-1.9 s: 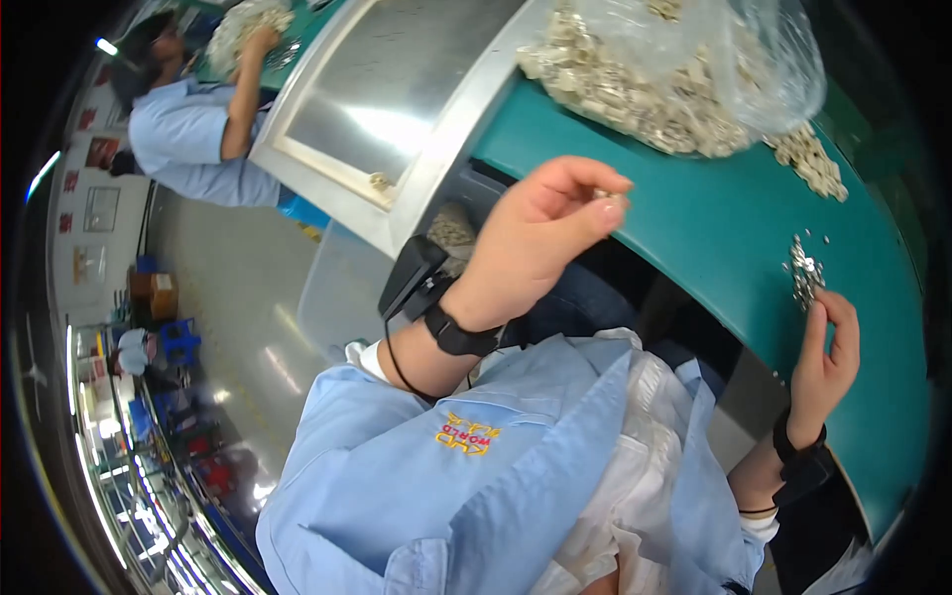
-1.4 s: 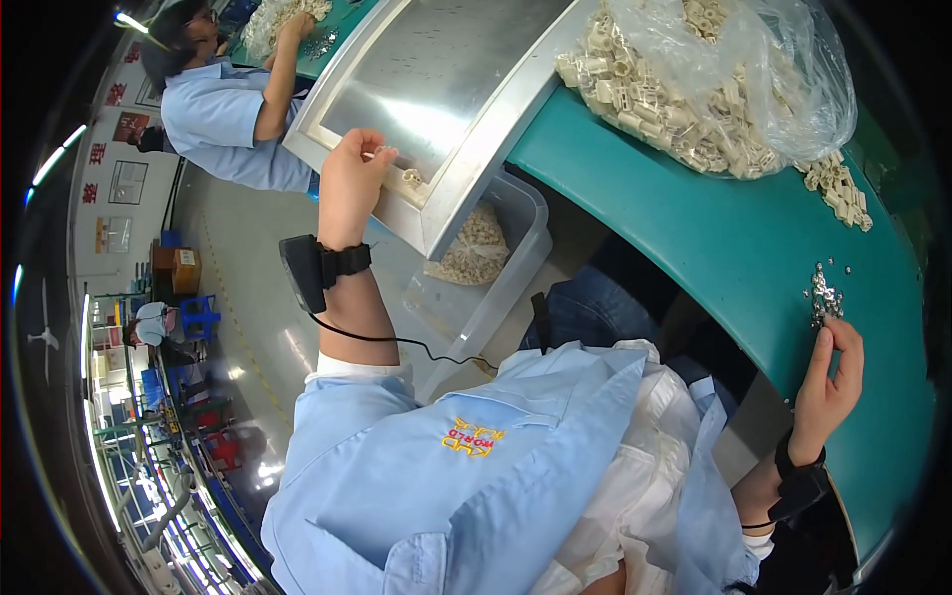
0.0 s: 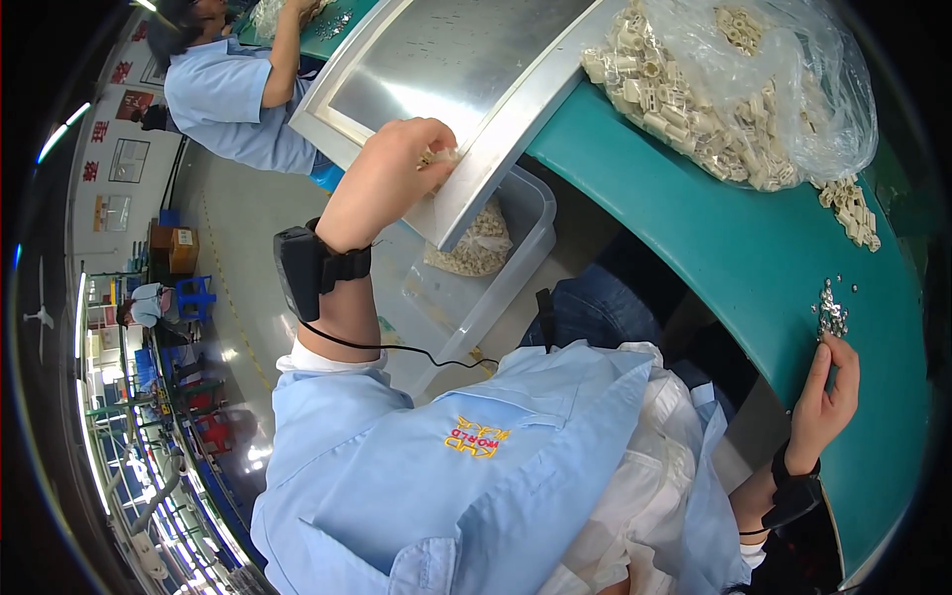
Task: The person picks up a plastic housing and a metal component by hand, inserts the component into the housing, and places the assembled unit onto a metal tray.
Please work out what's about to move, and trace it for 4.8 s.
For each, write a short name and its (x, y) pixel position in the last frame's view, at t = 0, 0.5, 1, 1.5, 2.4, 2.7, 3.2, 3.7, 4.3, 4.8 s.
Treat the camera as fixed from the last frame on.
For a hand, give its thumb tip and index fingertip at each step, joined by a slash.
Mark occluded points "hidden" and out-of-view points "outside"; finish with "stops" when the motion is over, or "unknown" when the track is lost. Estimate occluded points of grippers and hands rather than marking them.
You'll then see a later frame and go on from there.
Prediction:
left hand: (450, 162)/(452, 153) (437, 169)/(438, 158) (443, 161)/(447, 140) (745, 306)/(762, 293) (836, 202)/(842, 195) (795, 324)/(804, 311) (795, 333)/(805, 317) (801, 316)/(805, 296) (797, 336)/(803, 313) (795, 338)/(802, 314)
right hand: (827, 348)/(828, 337) (825, 347)/(825, 336) (828, 351)/(828, 338) (837, 337)/(846, 320) (835, 329)/(841, 324) (830, 331)/(837, 325) (847, 320)/(848, 318) (829, 323)/(834, 309) (828, 322)/(833, 317) (840, 321)/(845, 311)

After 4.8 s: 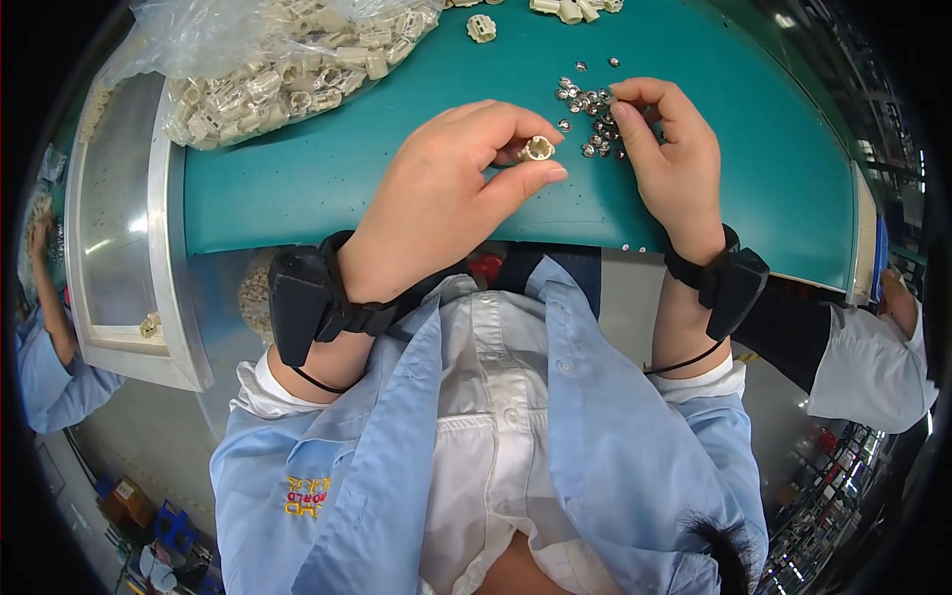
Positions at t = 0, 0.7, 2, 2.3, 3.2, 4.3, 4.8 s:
cream plastic housing: (537, 149) (534, 147) (548, 165) (549, 184) (555, 195) (112, 326) (131, 339)
small round metal component: hidden (664, 106) (571, 158) (564, 184) hidden hidden hidden
left hand: (555, 174)/(546, 142) (551, 169)/(550, 140) (549, 182)/(554, 155) (549, 192)/(548, 169) (549, 210)/(541, 166) (130, 305)/(121, 297) (141, 323)/(133, 306)
right hand: (618, 105)/(618, 90) (675, 106)/(658, 80) (577, 165)/(567, 107) (574, 182)/(561, 126) (608, 167)/(612, 137) (662, 143)/(657, 126) (667, 144)/(661, 128)

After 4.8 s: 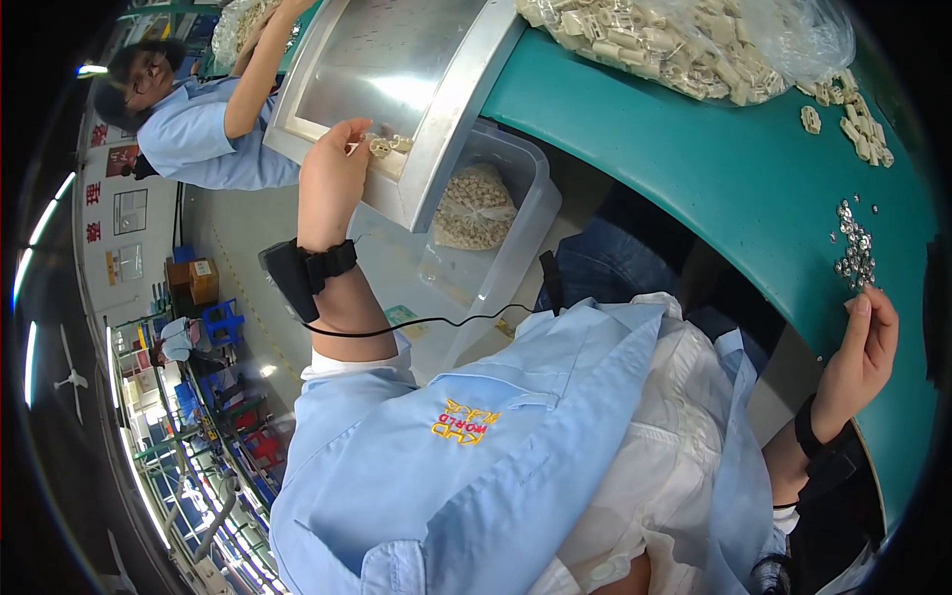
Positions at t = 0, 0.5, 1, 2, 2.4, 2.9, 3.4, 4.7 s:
cream plastic housing: (809, 119) (809, 119) (817, 155) (823, 236) (824, 242) (826, 239) (828, 233) (833, 243)
small round metal component: hidden hidden hidden hidden hidden (880, 236) (862, 218) (837, 248)
left hand: (364, 142)/(362, 125) (661, 173)/(672, 152) (817, 133)/(818, 119) (823, 258)/(830, 233) (822, 259)/(832, 235) (819, 253)/(831, 230) (814, 245)/(832, 223) (823, 244)/(832, 230)
right hand: (860, 302)/(863, 286) (860, 291)/(863, 274) (858, 206)/(863, 191) (851, 224)/(851, 208) (848, 222)/(851, 208) (895, 265)/(895, 257) (873, 227)/(866, 208) (845, 250)/(849, 215)

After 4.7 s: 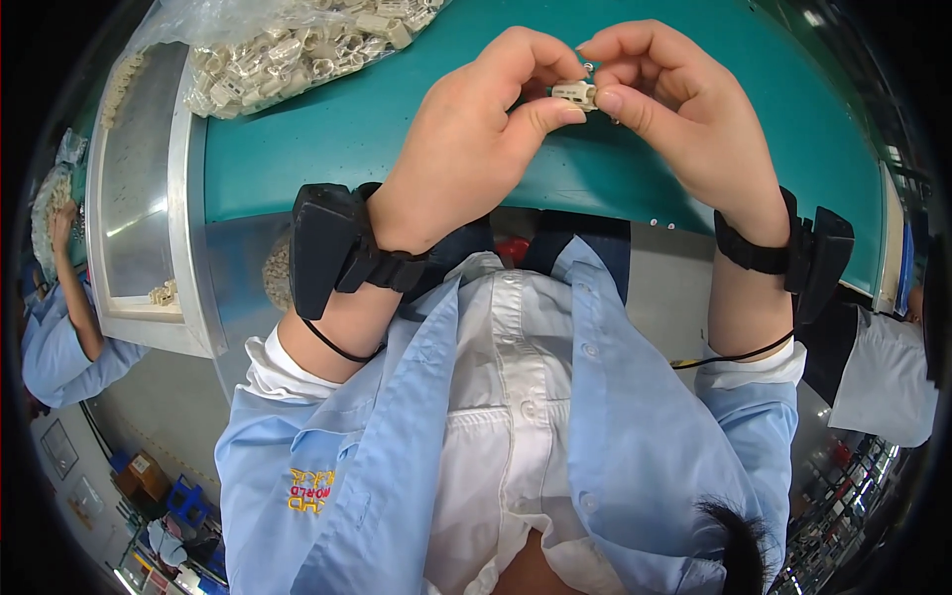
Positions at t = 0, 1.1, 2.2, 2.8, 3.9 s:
cream plastic housing: (574, 95) (490, 95) (156, 293) (140, 296) (140, 296)
left hand: (572, 105)/(574, 84) (494, 130)/(495, 65) (157, 295)/(149, 278) (483, 31)/(489, 11) outside
right hand: (602, 91)/(588, 55) (662, 103)/(655, 94) (683, 121)/(672, 112) (653, 87)/(653, 75) (654, 83)/(655, 78)

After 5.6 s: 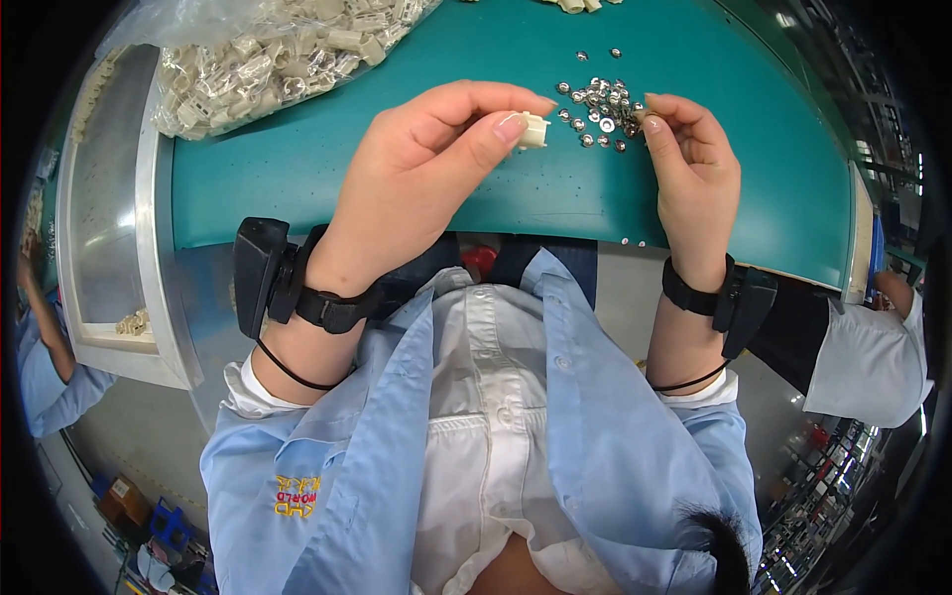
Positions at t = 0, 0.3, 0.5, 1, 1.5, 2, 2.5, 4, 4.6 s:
cream plastic housing: (528, 131) (528, 130) (528, 130) (535, 129) (526, 128) (535, 131) (531, 135) (578, 131) (569, 128)
small round metal component: (641, 115) (631, 125) (637, 113) (679, 125) (690, 117) hidden hidden hidden hidden
right hand: (649, 119)/(645, 101) (646, 118)/(639, 102) (646, 117)/(639, 102) (681, 130)/(667, 114) (695, 124)/(680, 106) (634, 95)/(629, 83) (647, 87)/(640, 75) (664, 109)/(655, 101) (680, 103)/(672, 80)

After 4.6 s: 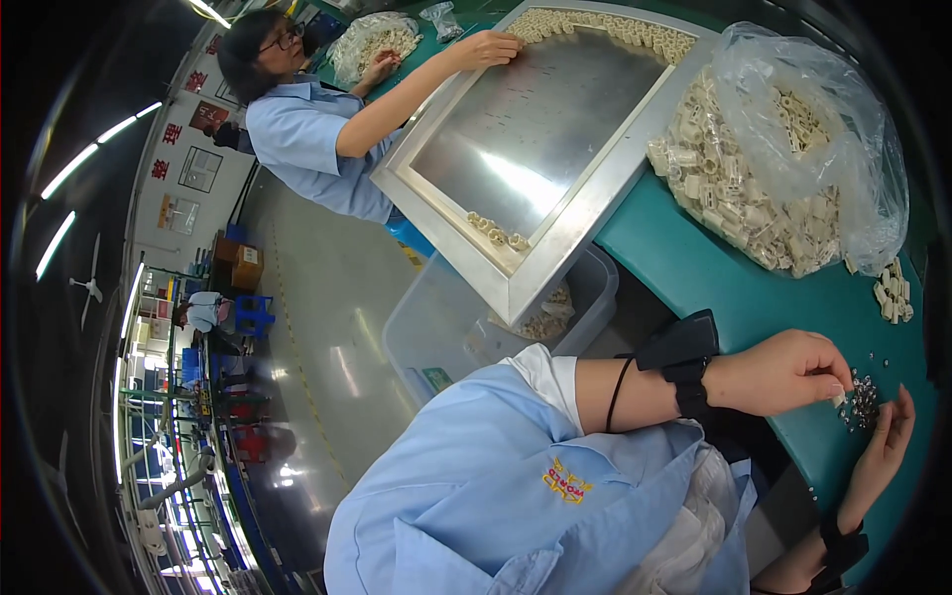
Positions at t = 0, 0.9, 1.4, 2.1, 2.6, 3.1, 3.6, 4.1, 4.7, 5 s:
cream plastic housing: (839, 396) (842, 405) (826, 382) (829, 379) (834, 382) (829, 388) (826, 391) (827, 376) (779, 377) (582, 235)
small round metal component: hidden hidden hidden (881, 419) (856, 409) (835, 394) (832, 389) (829, 383) hidden hidden
left hand: (832, 395)/(838, 392) (834, 395)/(843, 392) (826, 377)/(839, 369) (828, 368)/(840, 361) (830, 371)/(843, 364) (828, 378)/(839, 377) (825, 377)/(836, 376) (829, 359)/(838, 361) (769, 394)/(796, 357) (589, 245)/(588, 207)
right hand: (889, 411)/(895, 390) (884, 421)/(887, 404) (898, 426)/(901, 404) (885, 430)/(885, 411) (864, 412)/(865, 397) (837, 398)/(843, 387) (834, 396)/(836, 401) (833, 389)/(836, 385) (882, 435)/(883, 422) (886, 446)/(889, 431)

